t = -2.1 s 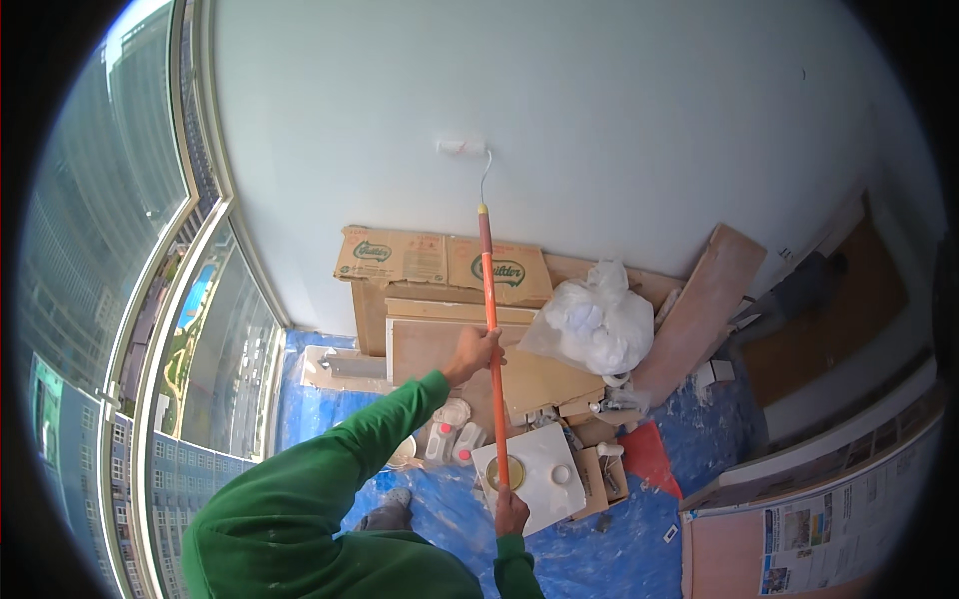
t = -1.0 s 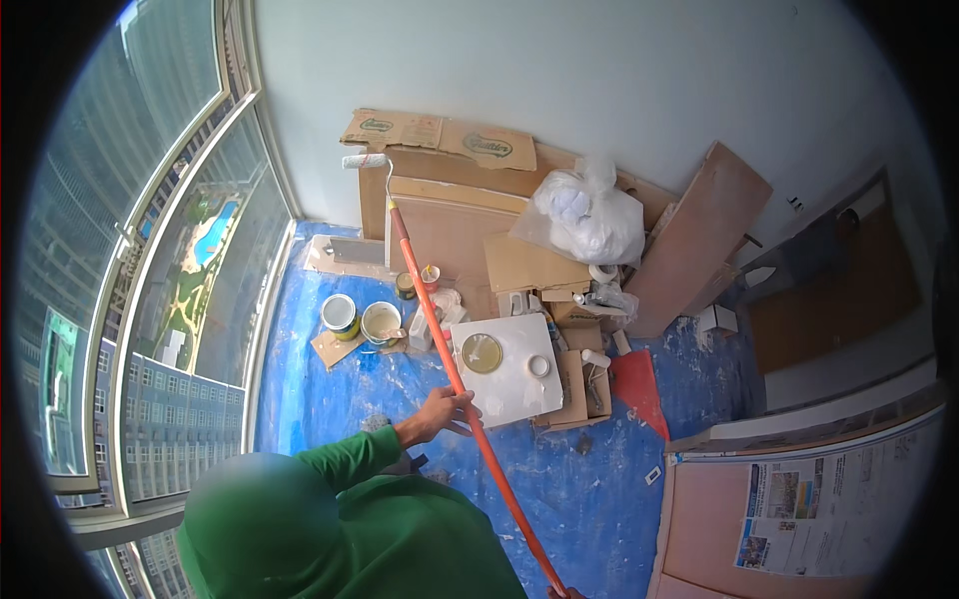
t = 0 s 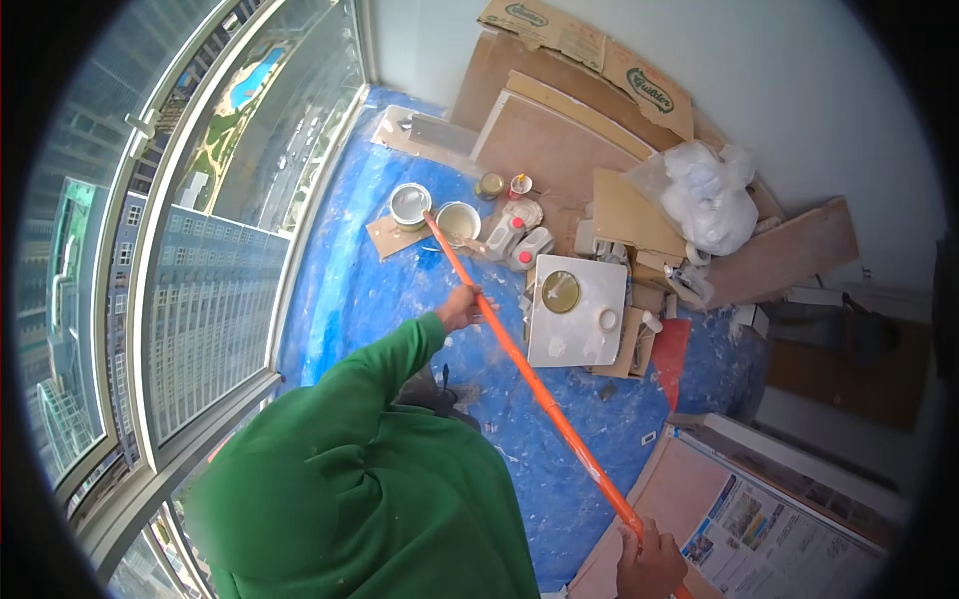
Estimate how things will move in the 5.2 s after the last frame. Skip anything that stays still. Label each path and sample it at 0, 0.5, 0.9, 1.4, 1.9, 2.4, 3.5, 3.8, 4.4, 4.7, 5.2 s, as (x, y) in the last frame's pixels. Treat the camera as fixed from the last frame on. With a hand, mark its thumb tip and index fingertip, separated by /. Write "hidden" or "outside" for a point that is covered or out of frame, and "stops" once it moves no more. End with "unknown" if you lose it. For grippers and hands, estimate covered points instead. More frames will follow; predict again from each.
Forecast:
paint roller on long orange pole: (490, 316) (500, 267) (496, 255) (492, 265) (489, 273) (487, 281) (492, 302) (496, 320) (536, 385) (546, 397) (523, 384)
left hand: (480, 287)/(486, 293) (489, 249)/(499, 253) (481, 236)/(496, 243) (475, 239)/(487, 245) (483, 251)/(491, 260) (487, 264)/(497, 273) (489, 285)/(495, 293) (491, 295)/(494, 302) (508, 332)/(507, 332) (519, 347)/(517, 346) (515, 381)/(525, 388)
right hand: (631, 530)/(647, 523) (681, 439)/(711, 424) (698, 395)/(733, 386) (653, 405)/(685, 389) (658, 449)/(687, 427) (666, 495)/(696, 475) (656, 519)/(674, 504) (654, 535)/(665, 523) (644, 546)/(646, 542) (635, 544)/(639, 539) (591, 545)/(590, 546)

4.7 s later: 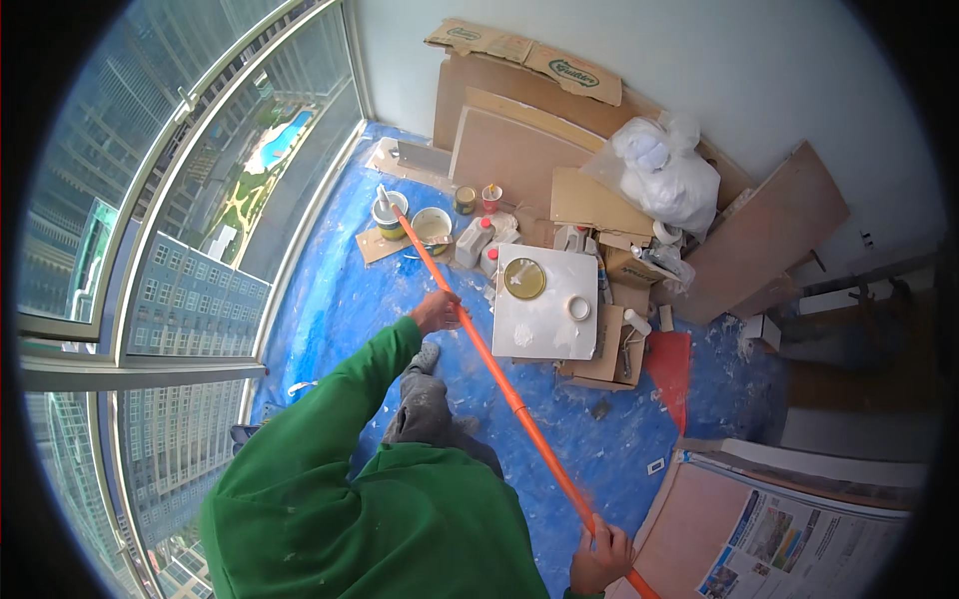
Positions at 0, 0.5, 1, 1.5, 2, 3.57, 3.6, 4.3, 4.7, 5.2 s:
paint roller on long orange pole: (468, 325) (456, 328) (565, 146) (701, 49) (675, 70) hidden hidden (765, 45) (690, 110) (675, 108)
left hand: (458, 300)/(459, 302) (455, 335)/(468, 347) (593, 231)/(588, 228) (719, 31)/(717, 42) (681, 66)/(681, 91) unknown
right hand: (594, 529)/(598, 520) (558, 557)/(558, 561) (526, 494)/(523, 493) (571, 381)/(556, 383) (547, 379)/(544, 375) (787, 175)/(769, 152) (791, 171)/(773, 149) (646, 365)/(641, 349) (566, 428)/(569, 414) (545, 406)/(543, 395)

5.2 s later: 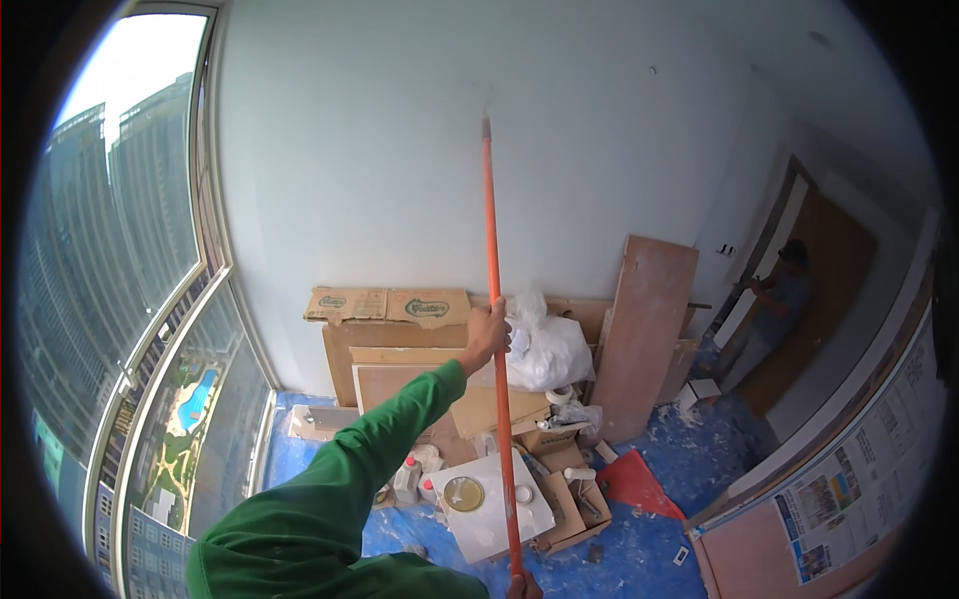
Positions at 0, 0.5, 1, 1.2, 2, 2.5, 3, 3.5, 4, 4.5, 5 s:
paint roller on long orange pole: (498, 326) (524, 230) (547, 163) (537, 204) (508, 202) (471, 194) (453, 125) (455, 151) (452, 154) (459, 232) (474, 228)
left hand: (501, 297)/(505, 317) (529, 188)/(529, 209) (554, 123)/(551, 149) (546, 172)/(541, 197) (500, 170)/(511, 204) (472, 179)/(479, 204) (469, 72)/(471, 96) (466, 113)/(470, 138) (463, 117)/(465, 142) (454, 235)/(467, 263) (471, 228)/(481, 251)
right hand: (518, 577)/(514, 571) (533, 480)/(528, 473) (561, 387)/(550, 384) (550, 433)/(537, 433) (489, 498)/(473, 504) (448, 439)/(437, 447) (419, 331)/(400, 348) (425, 370)/(408, 385) (416, 370)/(397, 385) (425, 471)/(419, 479) (436, 473)/(434, 480)

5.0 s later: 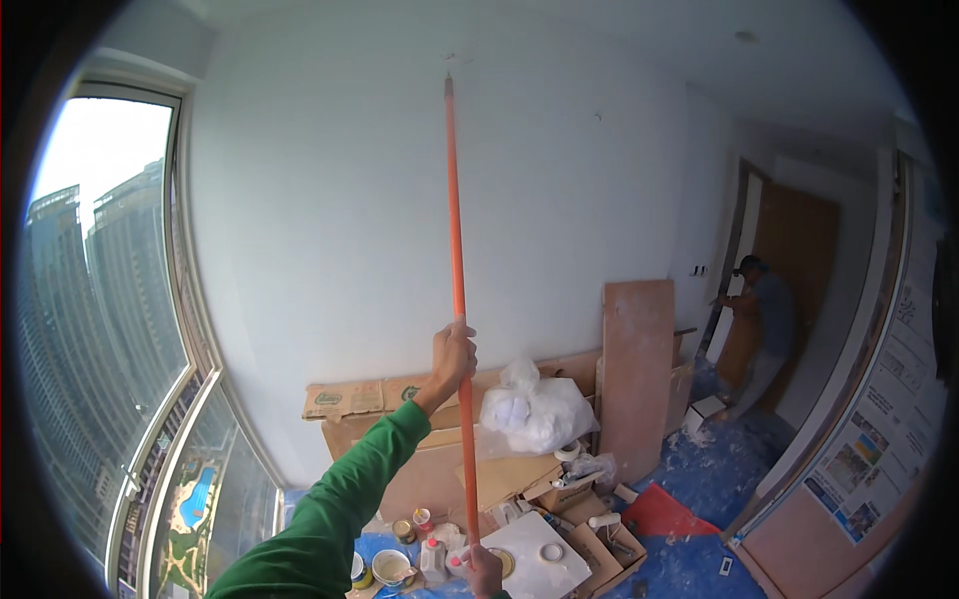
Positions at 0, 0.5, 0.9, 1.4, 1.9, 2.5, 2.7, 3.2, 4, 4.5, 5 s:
paint roller on long orange pole: (460, 314) (442, 309) (450, 397) (451, 432) (447, 406) (456, 379) (459, 341) (461, 248) (459, 305) (466, 418) (481, 439)
left hand: (458, 316)/(471, 337) (443, 280)/(454, 302) (451, 406)/(460, 425) (455, 449)/(463, 467) (454, 414)/(460, 434) (463, 394)/(469, 415) (462, 340)/(468, 362) (465, 195)/(469, 220) (462, 264)/(468, 296) (472, 424)/(476, 447) (483, 451)/(499, 484)
right hand: (466, 551)/(466, 558) (445, 535)/(442, 549) outside outside outside outside (467, 573)/(465, 579) (474, 454)/(462, 481) (474, 524)/(466, 545) outside outside

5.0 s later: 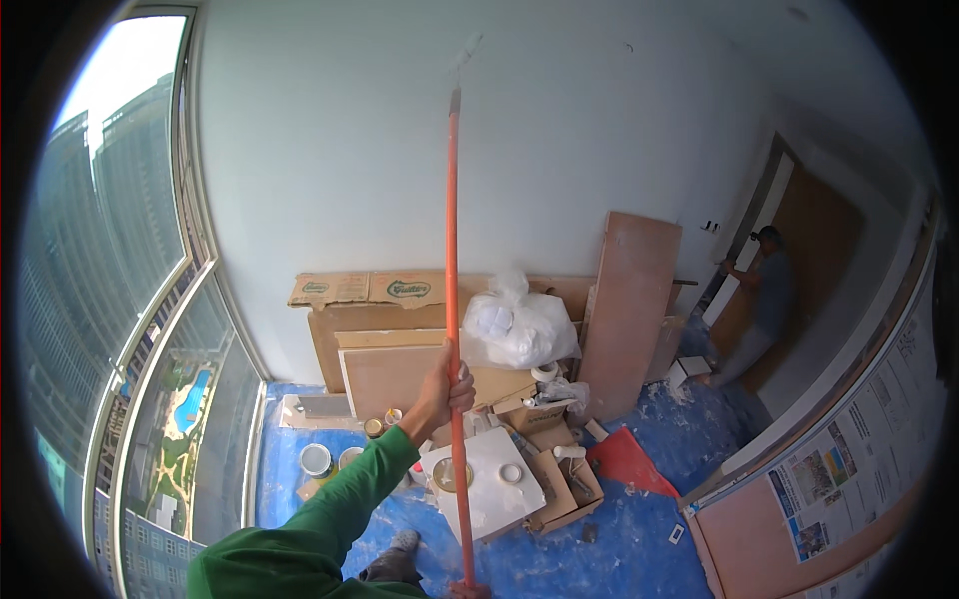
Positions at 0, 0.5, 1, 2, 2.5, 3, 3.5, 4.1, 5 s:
paint roller on long orange pole: (453, 332) (465, 323) (461, 273) (463, 187) (468, 96) (464, 188) (454, 318) (455, 327) (448, 120)
left hand: (448, 342)/(459, 380) (458, 324)/(468, 355) (454, 267)/(460, 299) (460, 159)/(468, 188) (474, 62)/(481, 88) (463, 175)/(470, 209) (451, 347)/(461, 381) (453, 362)/(463, 396) (453, 82)/(459, 111)
right hand: (458, 581)/(456, 590) (486, 575)/(484, 581) (476, 530)/(470, 537) (468, 442)/(467, 455) (469, 310)/(477, 331) (471, 432)/(476, 447) (481, 559)/(478, 572) (488, 565)/(481, 578) (449, 333)/(441, 357)

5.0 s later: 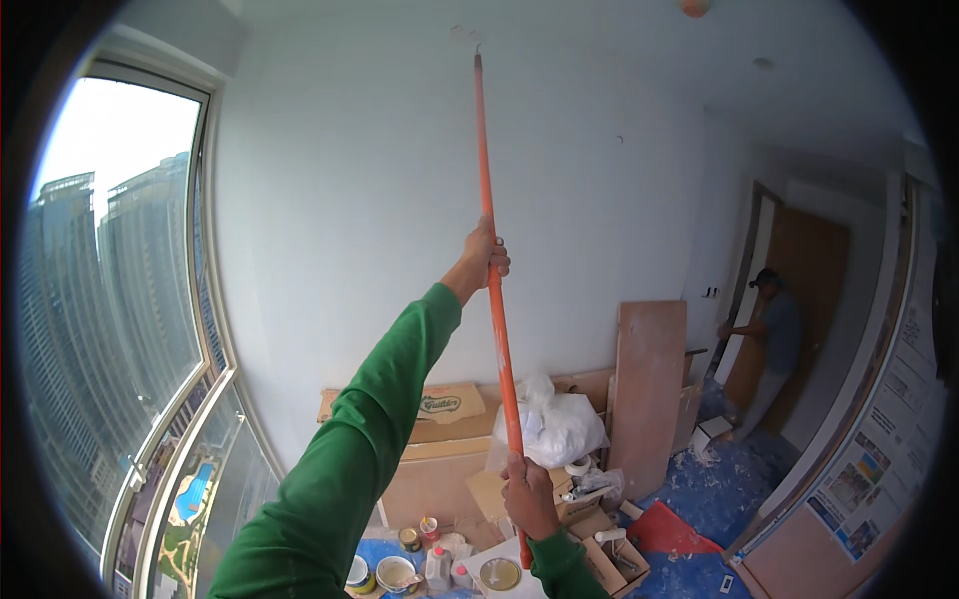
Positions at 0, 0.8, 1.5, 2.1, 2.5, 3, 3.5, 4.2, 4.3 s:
paint roller on long orange pole: (491, 255) (484, 320) (482, 434) (481, 378) (483, 302) (488, 228) (499, 258) (489, 416) (493, 432)
left hand: (484, 210)/(494, 241) (474, 264)/(483, 294) (479, 427)/(489, 458) (475, 338)/(483, 367) (483, 285)/(490, 313) (488, 201)/(496, 228) (500, 224)/(507, 251) (485, 383)/(495, 407) (491, 407)/(499, 431)
right hand: (517, 455)/(507, 476) (528, 568)/(526, 575) outside outside (508, 519)/(510, 528) (502, 409)/(511, 427) (523, 466)/(531, 478) outside outside

